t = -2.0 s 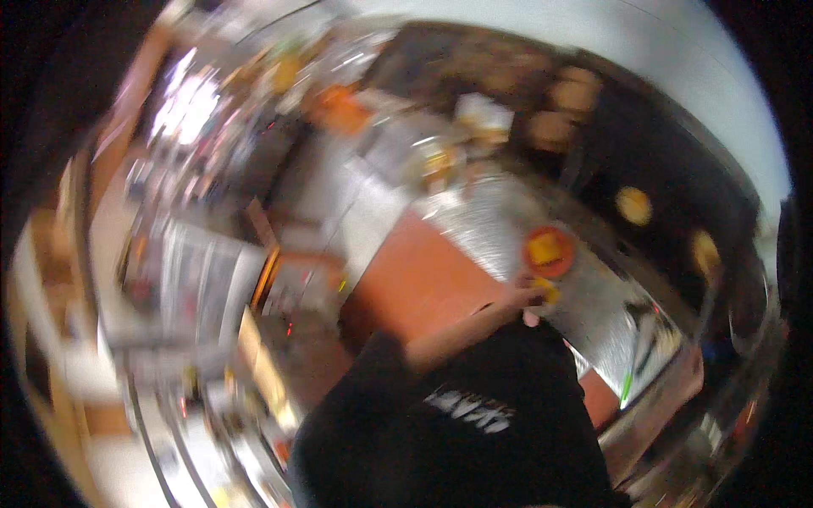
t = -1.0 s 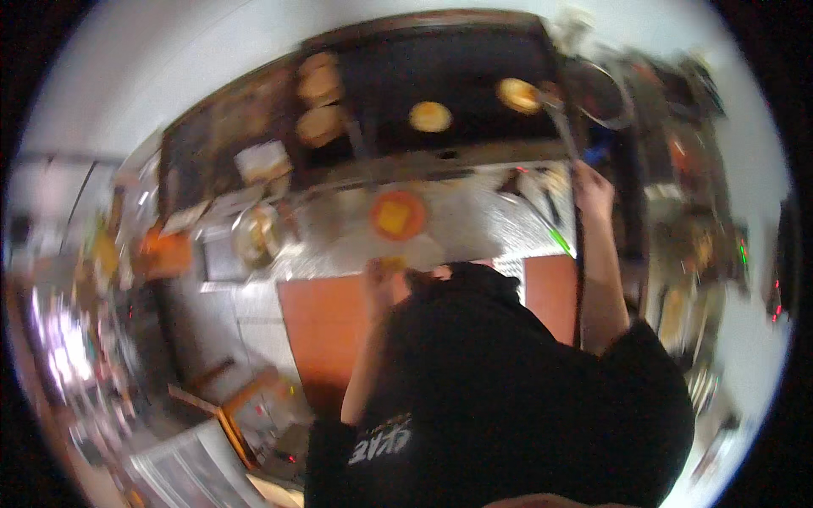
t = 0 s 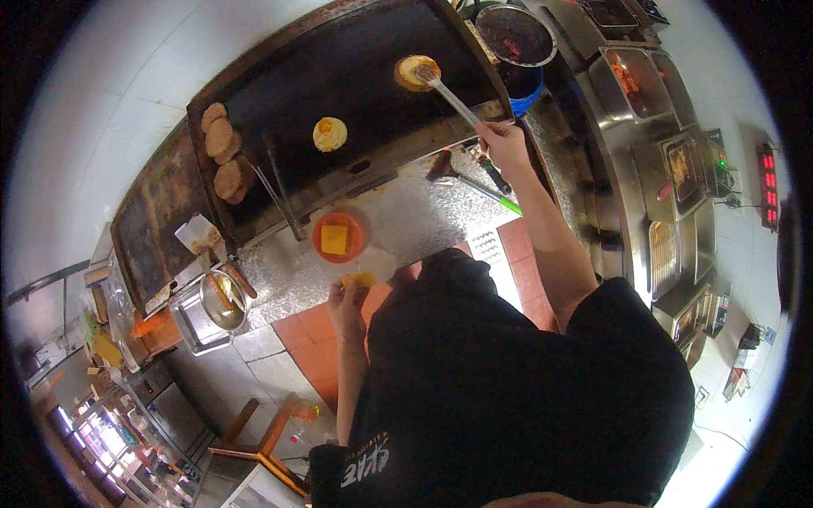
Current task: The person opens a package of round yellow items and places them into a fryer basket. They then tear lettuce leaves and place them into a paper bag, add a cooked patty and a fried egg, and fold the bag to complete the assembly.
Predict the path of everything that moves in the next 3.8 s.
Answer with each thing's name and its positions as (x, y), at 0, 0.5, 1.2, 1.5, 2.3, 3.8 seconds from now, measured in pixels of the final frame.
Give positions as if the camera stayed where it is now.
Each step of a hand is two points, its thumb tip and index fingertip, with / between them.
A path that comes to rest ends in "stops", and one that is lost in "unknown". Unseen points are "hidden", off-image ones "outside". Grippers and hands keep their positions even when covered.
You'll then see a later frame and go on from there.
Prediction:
long metal tongs: (453, 100) (477, 96) (448, 102) (448, 102) (448, 101) (471, 100)
right hand: (478, 123)/(474, 129) (502, 126)/(497, 132) (473, 127)/(472, 129) (473, 128)/(472, 130) (473, 128)/(473, 130) (496, 130)/(494, 132)

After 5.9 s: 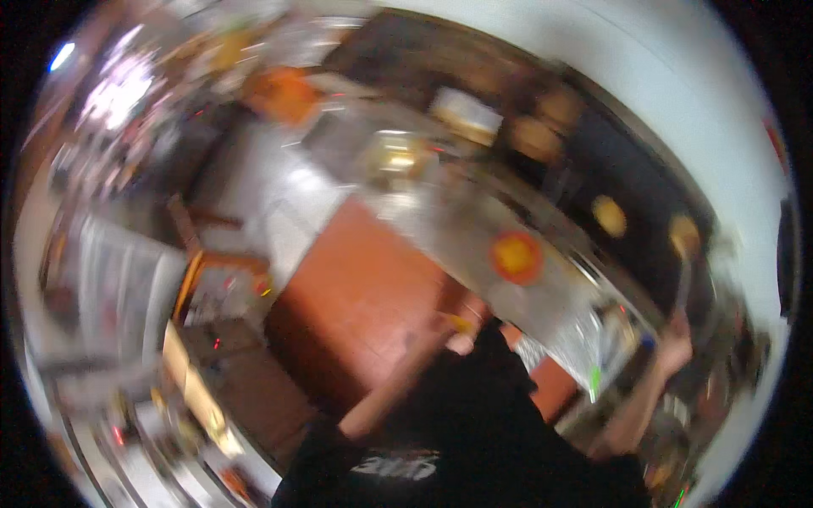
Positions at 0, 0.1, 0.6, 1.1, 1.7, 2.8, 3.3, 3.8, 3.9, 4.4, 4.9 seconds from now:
long metal tongs: (683, 282) (691, 274) (333, 172) (183, 374) (195, 396) (196, 353) (340, 247) hidden hidden hidden hidden
small yellow cheese slice: (459, 324) (439, 323) (284, 363) (243, 428) (225, 433) (208, 404) (206, 408) (205, 411) (204, 412) (204, 412) hidden
brown patty stacked with a fried egg: (685, 236) (690, 234) (277, 160) (184, 390) (201, 408) stops
left hand: (453, 323)/(451, 320) (434, 323)/(434, 319) (279, 367)/(279, 363) (240, 435)/(242, 436) (222, 437)/(225, 438) (206, 407)/(209, 407) (291, 385)/(287, 376) (291, 422)/(291, 419) (280, 416)/(280, 416) (231, 420)/(218, 417) (208, 411)/(198, 408)
right hand: (671, 308)/(674, 304) (686, 304)/(688, 306) (376, 202)/(380, 193) (184, 361)/(182, 359) (190, 382)/(187, 382) (198, 352)/(195, 343) (341, 271)/(357, 265) (552, 156)/(565, 154) (548, 152)/(561, 151) (309, 298)/(318, 288) (192, 352)/(199, 352)

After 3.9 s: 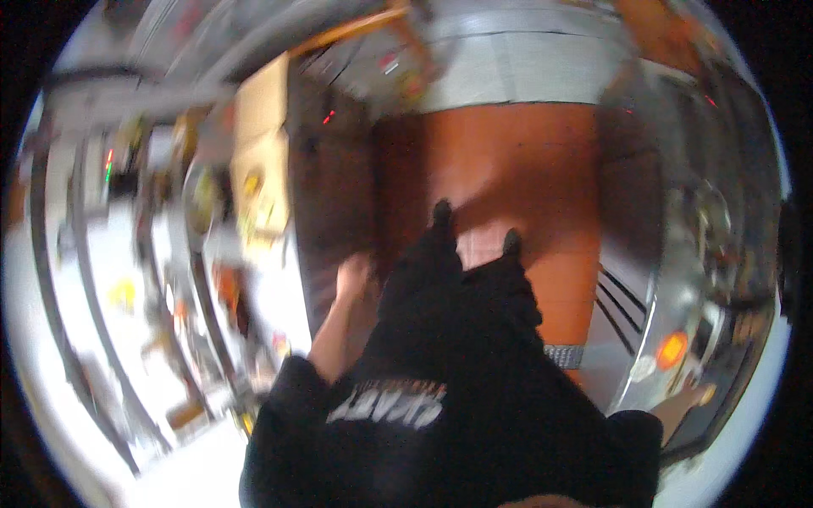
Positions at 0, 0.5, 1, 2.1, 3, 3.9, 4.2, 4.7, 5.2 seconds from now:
small lettuce leaf: hidden (274, 200) (255, 176) stops
large crumpled lettuce leaf: (247, 216) (247, 216) (247, 216) (247, 216) (247, 216) (245, 209) (228, 195) (224, 184) (218, 180)
small tomato slice: hidden hidden hidden hidden (277, 175) (243, 180) stops
left hand: (368, 261)/(364, 258) (281, 210)/(265, 196) (259, 183)/(248, 172) (277, 184)/(259, 181) (263, 202)/(253, 203) (242, 213)/(242, 209) (242, 206)/(240, 196) (228, 185)/(232, 182) (217, 194)/(223, 179)
right hand: (725, 337)/(725, 341) (540, 198)/(548, 192) (320, 109)/(326, 113) (231, 101)/(234, 98) (271, 170)/(275, 164) (233, 177)/(234, 175) (229, 198)/(219, 193) (221, 189)/(225, 182) (220, 175)/(221, 181)

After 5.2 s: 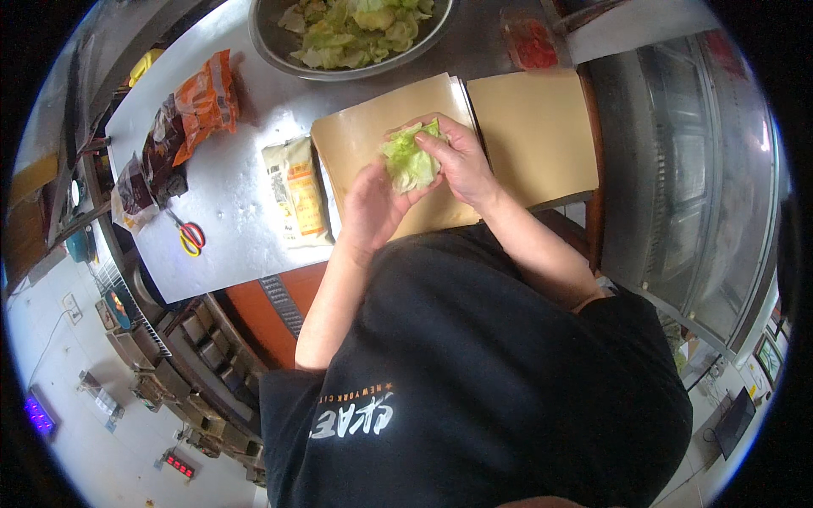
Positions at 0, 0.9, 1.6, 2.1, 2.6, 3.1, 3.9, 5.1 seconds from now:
left hand: (378, 155)/(409, 137) (387, 182)/(436, 187) (361, 184)/(376, 182) (403, 184)/(395, 174) (401, 192)/(399, 183) (371, 203)/(370, 200) (370, 213)/(368, 213) (372, 214)/(369, 215)
right hand: (418, 137)/(405, 129) (428, 194)/(417, 187) (404, 197)/(388, 171) (446, 136)/(451, 131) (450, 51)/(446, 51) (531, 56)/(525, 40) (535, 51)/(520, 40) (539, 55)/(524, 44)

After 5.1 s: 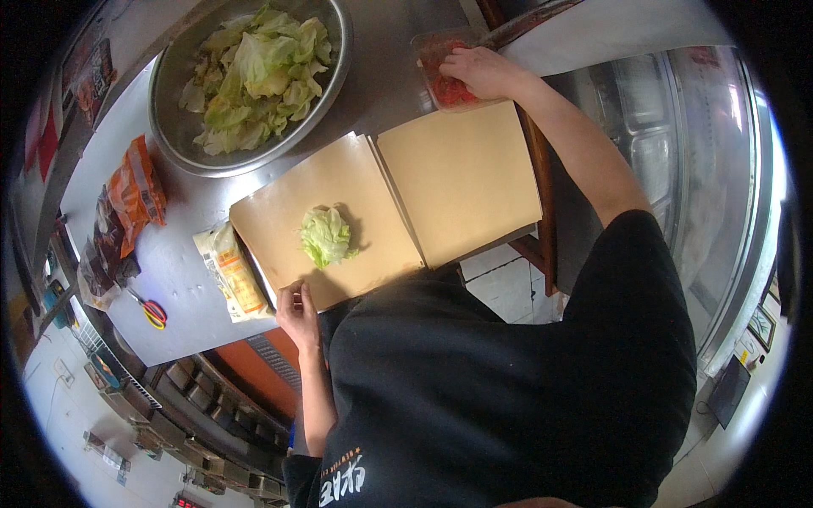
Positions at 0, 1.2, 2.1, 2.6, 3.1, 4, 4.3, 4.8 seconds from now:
curved tomato strip: hidden (392, 461) (309, 294) (325, 245) stops
left hand: (305, 284)/(303, 283) (371, 442)/(388, 387) (311, 284)/(317, 286) (323, 258)/(304, 244) (328, 275)/(304, 263) (292, 445)/(289, 424) (354, 441)/(346, 431) (361, 420)/(360, 413)
right hand: (466, 79)/(448, 68) (510, 430)/(469, 411) (335, 262)/(324, 256) (356, 223)/(355, 217) (362, 209)/(360, 201) (279, 420)/(273, 415) (312, 451)/(307, 444) (379, 478)/(370, 479)

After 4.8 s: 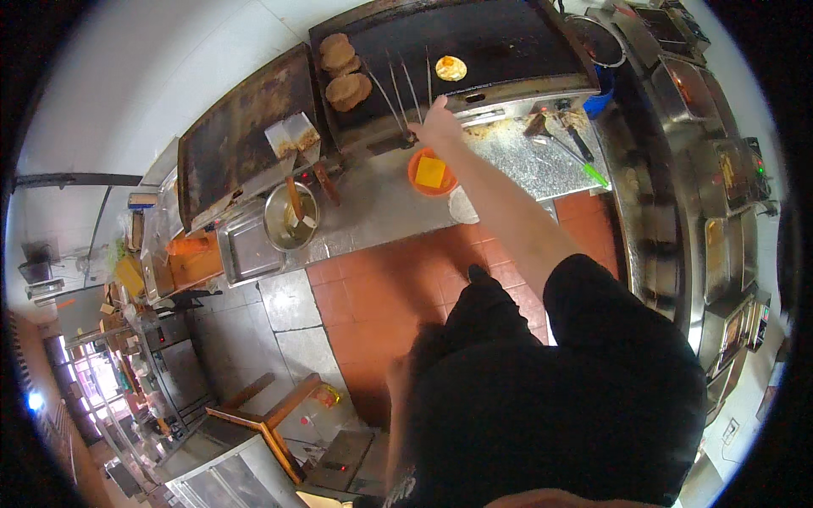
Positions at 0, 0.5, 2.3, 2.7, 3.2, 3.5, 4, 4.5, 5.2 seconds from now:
long metal tongs: (420, 99) (513, 95) (252, 362) outside outside (357, 507) (353, 507) (327, 491) (386, 127)
round fried egg: (451, 69) (451, 69) (239, 388) outside outside outside outside outside hidden
left hand: (408, 356)/(409, 358) (430, 354)/(431, 355) (403, 448)/(406, 445) outside (376, 506)/outside outside (379, 507)/outside outside (420, 427)/(422, 426)
right hand: (412, 122)/(437, 106) (537, 122)/(535, 130) (269, 353)/(273, 347) (336, 506)/(340, 503) (345, 507)/(346, 503) (343, 505)/(344, 500) (341, 504)/(340, 500) (328, 489)/(326, 484) (392, 157)/(401, 149)

